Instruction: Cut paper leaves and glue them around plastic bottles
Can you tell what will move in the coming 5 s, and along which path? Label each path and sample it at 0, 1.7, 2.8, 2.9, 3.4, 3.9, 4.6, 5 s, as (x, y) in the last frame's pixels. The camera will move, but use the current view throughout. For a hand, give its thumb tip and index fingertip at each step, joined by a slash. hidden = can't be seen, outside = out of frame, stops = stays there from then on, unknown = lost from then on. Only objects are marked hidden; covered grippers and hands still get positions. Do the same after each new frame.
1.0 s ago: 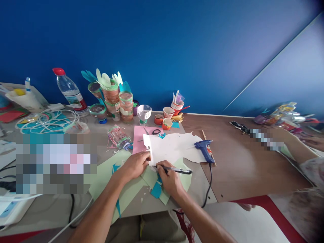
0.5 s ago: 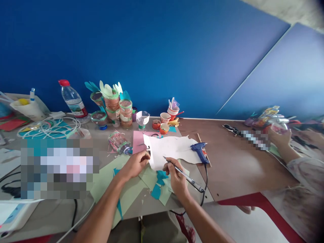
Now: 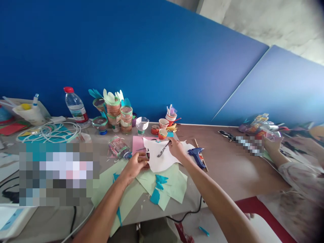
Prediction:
black-handled scissors: (153, 140) (147, 143) (161, 147) (162, 147) (161, 148) (171, 152) (166, 151) (172, 145)
white paper sheet: (165, 155) (162, 167) (168, 151) (169, 151) (167, 151) (164, 152) (161, 152) (161, 152)
left hand: (150, 161)/(146, 156) (160, 187)/(156, 186) (148, 159)/(145, 161) (147, 158)/(145, 159) (146, 159)/(144, 158) (147, 159)/(145, 158) (148, 157)/(150, 157) (155, 177)/(160, 174)
right hand: (171, 144)/(167, 138) (151, 145)/(150, 145) (156, 151)/(151, 154) (157, 150)/(150, 151) (161, 152)/(154, 145) (175, 170)/(166, 153) (166, 164)/(161, 151) (169, 156)/(169, 143)

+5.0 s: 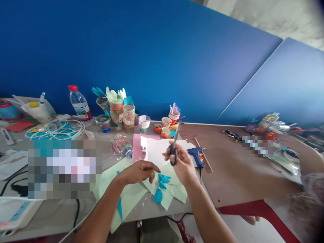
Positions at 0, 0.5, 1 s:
black-handled scissors: (175, 144) (181, 145) (171, 164)
left hand: (157, 176)/(162, 174) (142, 154)/(141, 159) (146, 161)/(145, 157)
right hand: (171, 155)/(172, 142) (188, 154)/(175, 146) (179, 172)/(165, 164)

